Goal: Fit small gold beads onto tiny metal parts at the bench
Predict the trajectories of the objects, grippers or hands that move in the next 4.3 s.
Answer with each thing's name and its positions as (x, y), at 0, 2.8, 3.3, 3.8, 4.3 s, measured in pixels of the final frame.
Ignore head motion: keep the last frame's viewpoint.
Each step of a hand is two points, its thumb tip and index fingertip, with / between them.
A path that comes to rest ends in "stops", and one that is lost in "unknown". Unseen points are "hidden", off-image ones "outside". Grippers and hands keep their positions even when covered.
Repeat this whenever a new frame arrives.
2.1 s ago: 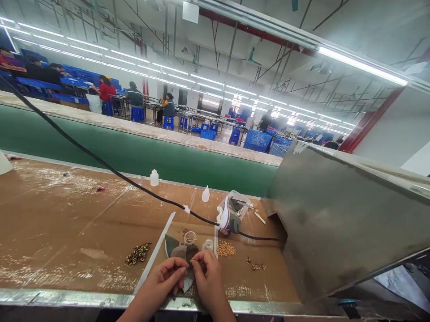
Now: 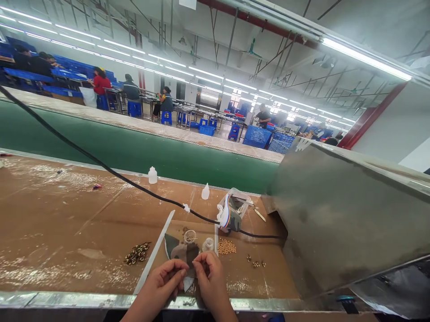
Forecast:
left hand: (188, 269)/(188, 273) (166, 271)/(170, 269) (189, 268)/(189, 271) (189, 267)/(186, 268) (189, 268)/(187, 267)
right hand: (195, 262)/(193, 267) (195, 260)/(194, 264) (212, 258)/(214, 261) (211, 258)/(212, 261) (210, 241)/(213, 243)

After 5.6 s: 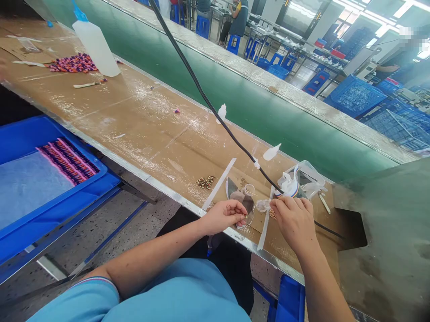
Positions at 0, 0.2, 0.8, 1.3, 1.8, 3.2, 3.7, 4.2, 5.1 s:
tiny dark metal part: (246, 216) (246, 214) (250, 219) (249, 219) (248, 214) (252, 219) (296, 231) hidden hidden
left hand: (250, 219)/(245, 214) (251, 216)/(244, 213) (255, 217)/(246, 214) (255, 218)/(247, 215) (253, 215)/(245, 212) (254, 221)/(248, 213) (254, 219)/(249, 215) (254, 220)/(249, 216) (256, 222)/(251, 222)
right hand: (274, 202)/(273, 207) (273, 211)/(270, 211) (255, 220)/(251, 220) (255, 220)/(250, 220) (252, 222)/(248, 213) (257, 224)/(254, 224) (302, 234)/(297, 235) (288, 226)/(285, 225) (275, 224)/(271, 224)

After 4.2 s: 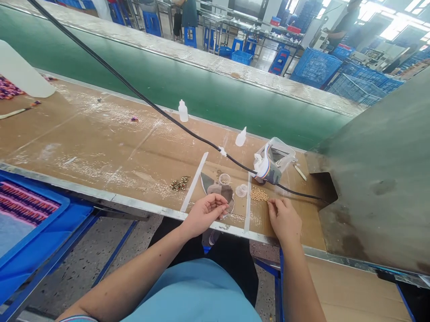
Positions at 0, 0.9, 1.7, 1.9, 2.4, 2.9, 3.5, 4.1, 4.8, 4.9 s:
right hand: (270, 203)/(268, 203) (252, 205)/(251, 206) (231, 211)/(228, 208) stops

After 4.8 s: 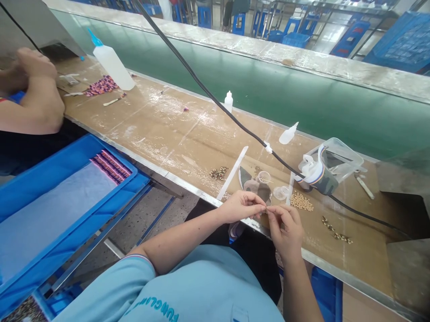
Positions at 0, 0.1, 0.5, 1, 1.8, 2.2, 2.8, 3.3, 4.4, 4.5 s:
left hand: (269, 210)/(266, 210) (269, 210)/(265, 210) (269, 209)/(267, 209) (268, 209)/(267, 210) (267, 207)/(268, 208) (258, 207)/(261, 208) (214, 170)/(216, 173) (211, 167)/(217, 166) (259, 206)/(262, 205) (260, 205)/(262, 205)
right hand: (270, 211)/(267, 209) (271, 211)/(267, 209) (271, 210)/(267, 209) (271, 210)/(268, 208) (272, 209)/(269, 209) (271, 210)/(270, 209) (271, 210)/(271, 209) (280, 206)/(278, 206) (289, 190)/(291, 193) (289, 190)/(291, 193)

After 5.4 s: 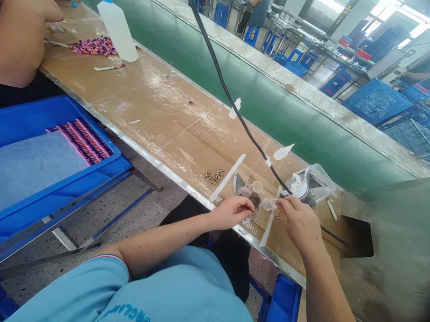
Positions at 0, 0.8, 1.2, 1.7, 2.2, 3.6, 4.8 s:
left hand: (253, 215)/(253, 213) (257, 207)/(250, 205) (256, 207)/(250, 205) (255, 206)/(248, 204) (256, 206)/(249, 204) (258, 214)/(252, 212) (253, 218)/(244, 207)
right hand: (279, 203)/(277, 205) (260, 210)/(255, 210) (258, 210)/(253, 209) (256, 217)/(250, 206) (256, 218)/(252, 206) (257, 218)/(256, 215) (249, 215)/(254, 209)

